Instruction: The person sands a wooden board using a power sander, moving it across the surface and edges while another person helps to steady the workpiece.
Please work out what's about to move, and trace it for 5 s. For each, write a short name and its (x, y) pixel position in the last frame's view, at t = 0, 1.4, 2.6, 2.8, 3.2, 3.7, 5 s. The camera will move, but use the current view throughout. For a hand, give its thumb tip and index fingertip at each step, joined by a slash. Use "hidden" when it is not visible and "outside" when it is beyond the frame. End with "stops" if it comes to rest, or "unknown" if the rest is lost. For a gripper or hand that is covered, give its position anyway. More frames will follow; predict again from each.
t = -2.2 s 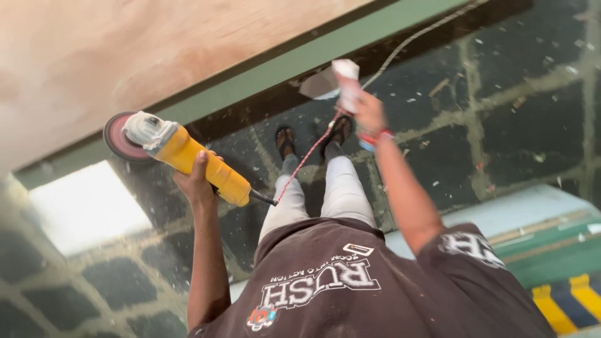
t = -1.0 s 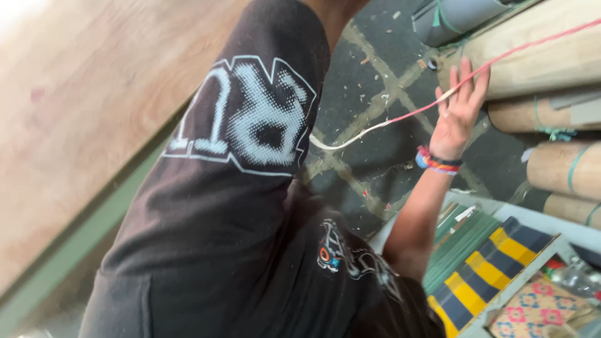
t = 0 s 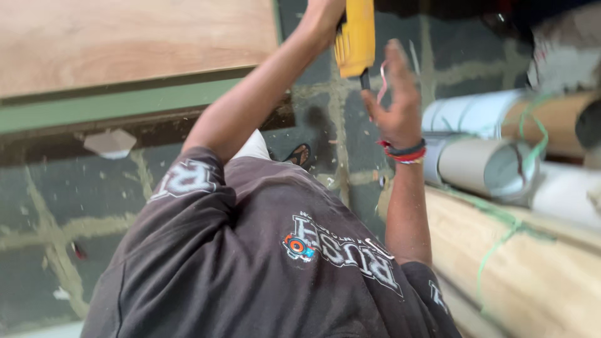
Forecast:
yellow power sander with cord: (356, 33) outside outside outside outside outside outside
right hand: (363, 97)/(395, 53) (440, 45)/(443, 0) outside outside outside outside outside

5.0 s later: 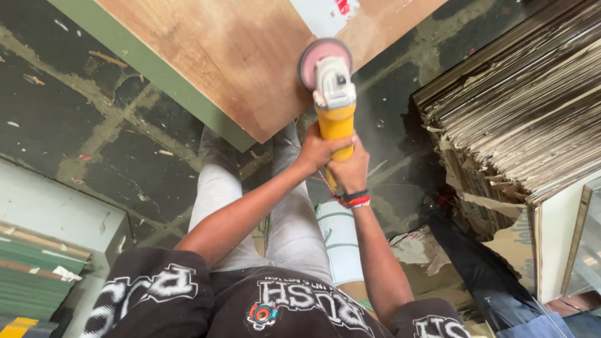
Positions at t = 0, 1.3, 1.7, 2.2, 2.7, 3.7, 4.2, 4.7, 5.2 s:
yellow power sander with cord: (335, 111) (341, 89) (352, 93) (357, 76) (355, 78) (343, 59) (339, 88) (345, 71) (329, 44)
left hand: (359, 125)/(354, 112) (357, 121)/(352, 112) (368, 115)/(362, 103) (368, 109)/(363, 101) (372, 112)/(367, 102) (362, 103)/(356, 93) (360, 101)/(353, 90) (363, 83)/(357, 76) (355, 74)/(349, 69)
right hand: (333, 142)/(344, 121) (336, 138)/(343, 119) (339, 129)/(349, 114) (344, 127)/(351, 112) (348, 130)/(356, 116) (341, 123)/(348, 110) (333, 119)/(344, 106) (338, 105)/(347, 90) (329, 95)/(340, 80)

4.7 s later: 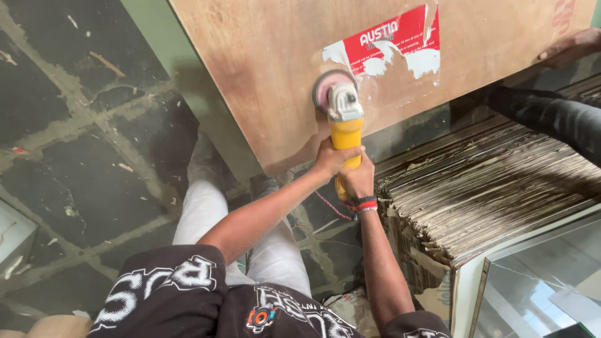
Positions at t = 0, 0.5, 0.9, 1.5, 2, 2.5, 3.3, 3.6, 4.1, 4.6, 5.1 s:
yellow power sander with cord: (345, 125) (336, 101) (330, 96) (338, 110) (340, 105) (340, 106) (344, 99) (340, 66) (339, 79) (335, 95) (341, 93)
left hand: (357, 138)/(351, 131) (353, 130)/(347, 124) (346, 133)/(341, 127) (354, 131)/(348, 124) (355, 114)/(349, 107) (355, 117)/(350, 110) (363, 110)/(357, 101) (361, 100)/(356, 96) (355, 101)/(348, 93) (351, 108)/(347, 97) (350, 119)/(345, 107)
right hand: (335, 152)/(344, 140) (331, 142)/(340, 132) (323, 143)/(334, 134) (331, 144)/(343, 130) (331, 130)/(342, 116) (331, 132)/(343, 122) (334, 123)/(346, 112) (340, 115)/(349, 107) (332, 114)/(342, 103) (329, 119)/(338, 108) (326, 129)/(335, 121)

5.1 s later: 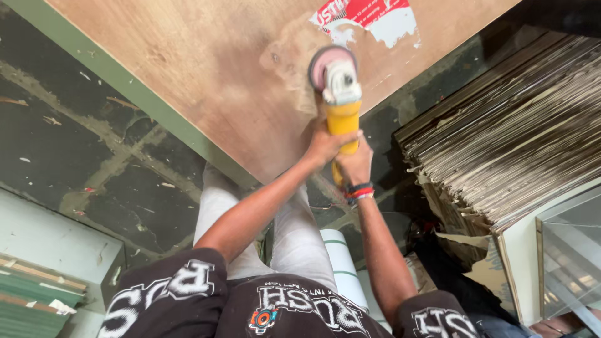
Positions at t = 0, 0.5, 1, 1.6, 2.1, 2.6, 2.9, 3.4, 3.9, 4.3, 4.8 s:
yellow power sander with cord: (342, 109) (337, 94) (331, 96) (325, 93) (328, 72) (332, 90) (338, 71) (338, 95) (340, 61) (342, 56) (335, 74)
left hand: (356, 133)/(349, 120) (352, 122)/(346, 114) (347, 112)/(342, 105) (345, 111)/(340, 103) (350, 102)/(344, 95) (353, 111)/(347, 102) (357, 108)/(351, 101) (358, 105)/(352, 97) (363, 96)/(358, 90) (363, 94)/(357, 88) (359, 87)/(352, 81)
right hand: (335, 148)/(343, 137) (330, 139)/(339, 127) (326, 130)/(334, 117) (324, 128)/(334, 113) (332, 121)/(339, 109) (336, 128)/(341, 115) (336, 123)/(344, 115) (334, 125)/(344, 111) (339, 115)/(349, 106) (341, 112)/(349, 103) (336, 110)/(345, 97)

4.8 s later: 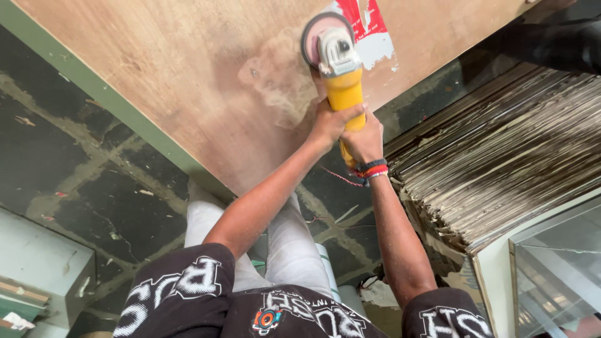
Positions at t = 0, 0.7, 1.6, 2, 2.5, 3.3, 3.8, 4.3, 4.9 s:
yellow power sander with cord: (342, 82) (355, 108) (341, 111) (354, 107) (359, 116) (378, 120) (393, 88) (371, 113) (366, 69)
left hand: (364, 97)/(357, 90) (374, 120)/(367, 110) (357, 138)/(352, 129) (369, 139)/(362, 127) (375, 143)/(369, 130) (394, 138)/(388, 127) (402, 128)/(394, 117) (392, 126)/(383, 114) (384, 107)/(375, 95)
right hand: (340, 117)/(350, 105) (348, 136)/(357, 122) (339, 152)/(346, 140) (347, 153)/(352, 140) (351, 155)/(358, 142) (366, 150)/(375, 136) (373, 141)/(382, 132) (361, 142)/(371, 128) (357, 122)/(366, 110)

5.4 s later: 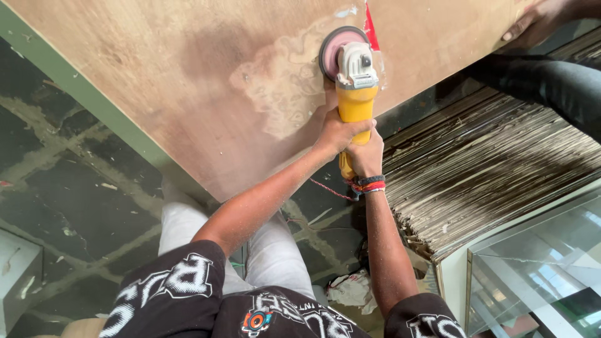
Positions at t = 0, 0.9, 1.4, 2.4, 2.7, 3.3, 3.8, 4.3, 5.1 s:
yellow power sander with cord: (355, 94) (378, 98) (367, 67) (382, 114) (391, 159) (385, 88) (356, 133) (353, 146) (368, 240)
left hand: (372, 105)/(364, 90) (392, 124)/(383, 115) (386, 98)/(379, 92) (401, 135)/(391, 127) (399, 187)/(385, 171) (395, 116)/(387, 111) (364, 159)/(357, 148) (363, 166)/(357, 160) (361, 273)/(362, 249)
right hand: (342, 124)/(353, 110) (365, 137)/(371, 125) (363, 115)/(369, 103) (377, 151)/(381, 138) (370, 193)/(376, 183) (370, 129)/(376, 120) (340, 168)/(348, 157) (339, 179)/(348, 166) (337, 258)/(345, 241)

